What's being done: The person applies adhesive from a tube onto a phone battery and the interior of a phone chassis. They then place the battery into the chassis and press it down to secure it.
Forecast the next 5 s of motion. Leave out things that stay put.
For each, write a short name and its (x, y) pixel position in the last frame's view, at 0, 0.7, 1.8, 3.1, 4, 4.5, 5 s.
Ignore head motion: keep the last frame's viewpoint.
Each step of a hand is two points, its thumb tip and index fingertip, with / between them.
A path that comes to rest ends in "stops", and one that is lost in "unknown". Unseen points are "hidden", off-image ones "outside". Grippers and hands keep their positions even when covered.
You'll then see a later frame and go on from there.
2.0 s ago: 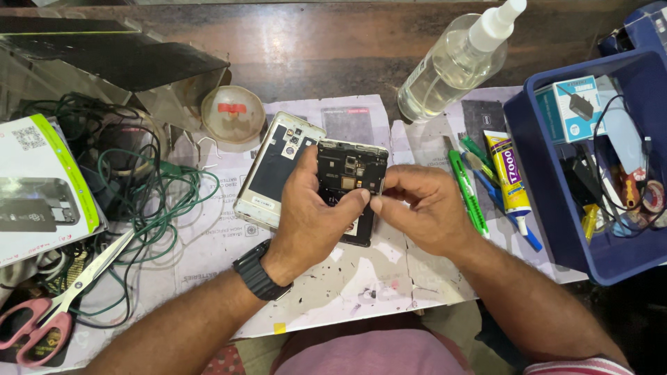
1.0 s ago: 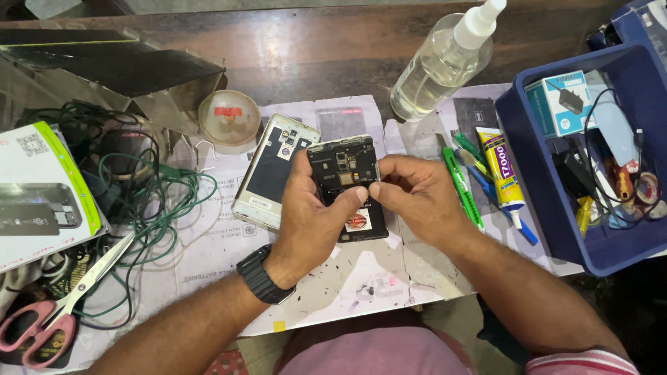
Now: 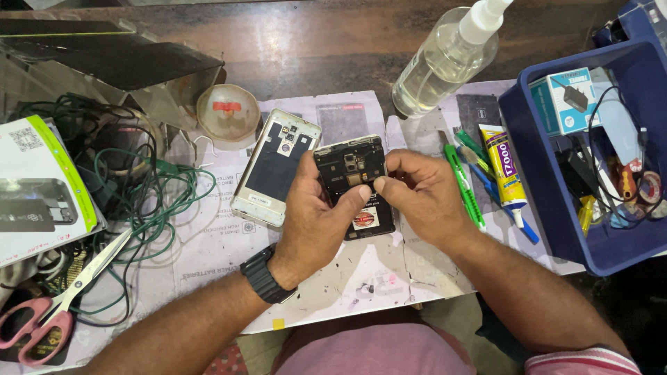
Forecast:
black phone body with battery: (355, 187) (342, 179) (344, 179) (377, 206) stops
left hand: (365, 189)/(349, 161) (350, 177)/(331, 137) (358, 179)/(348, 160) (367, 186)/(361, 172) (366, 183)/(363, 170) (368, 188)/(368, 174) (365, 186)/(365, 175)
right hand: (381, 185)/(375, 182) (362, 205)/(360, 191) (362, 208)/(363, 196) (392, 202)/(379, 192) (387, 196)/(381, 195) stops

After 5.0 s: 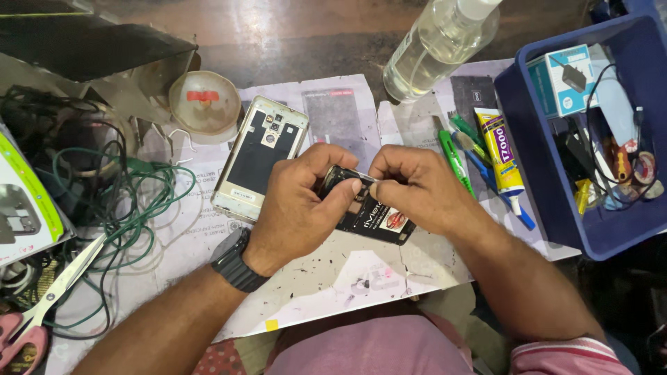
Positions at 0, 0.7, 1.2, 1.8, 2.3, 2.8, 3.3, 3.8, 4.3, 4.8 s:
left hand: (354, 182)/(354, 170) (357, 192)/(345, 174) (349, 180)/(349, 162) (343, 180)/(345, 161) (344, 185)/(343, 165) (338, 188)/(341, 168) (338, 186)/(342, 166) (344, 188)/(345, 163) (356, 196)/(350, 169) (360, 199)/(357, 170)
right hand: (377, 193)/(375, 190) (369, 195)/(361, 194) (370, 185)/(365, 185) (375, 185)/(370, 186) (373, 190)/(371, 190) (374, 194)/(370, 193) (372, 191)/(368, 192) (372, 192)/(367, 189) (377, 211)/(362, 192) (381, 218)/(372, 198)

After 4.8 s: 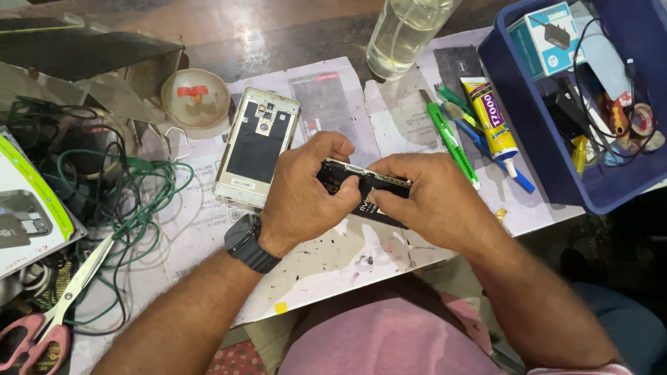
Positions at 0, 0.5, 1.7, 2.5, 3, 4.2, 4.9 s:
black phone body with battery: (366, 192) (367, 192) (379, 181) (376, 179) stops
left hand: (354, 180)/(347, 151) (352, 180)/(348, 153) (368, 179)/(365, 156) (366, 175)/(364, 156) (367, 176)/(364, 157) (362, 171)/(361, 154) (361, 170)/(360, 154)
right hand: (377, 197)/(366, 178) (372, 201)/(368, 181) (397, 168)/(387, 162) (396, 168)/(386, 163) (396, 164)/(388, 160) (393, 161)/(385, 158) (390, 164)/(381, 161)

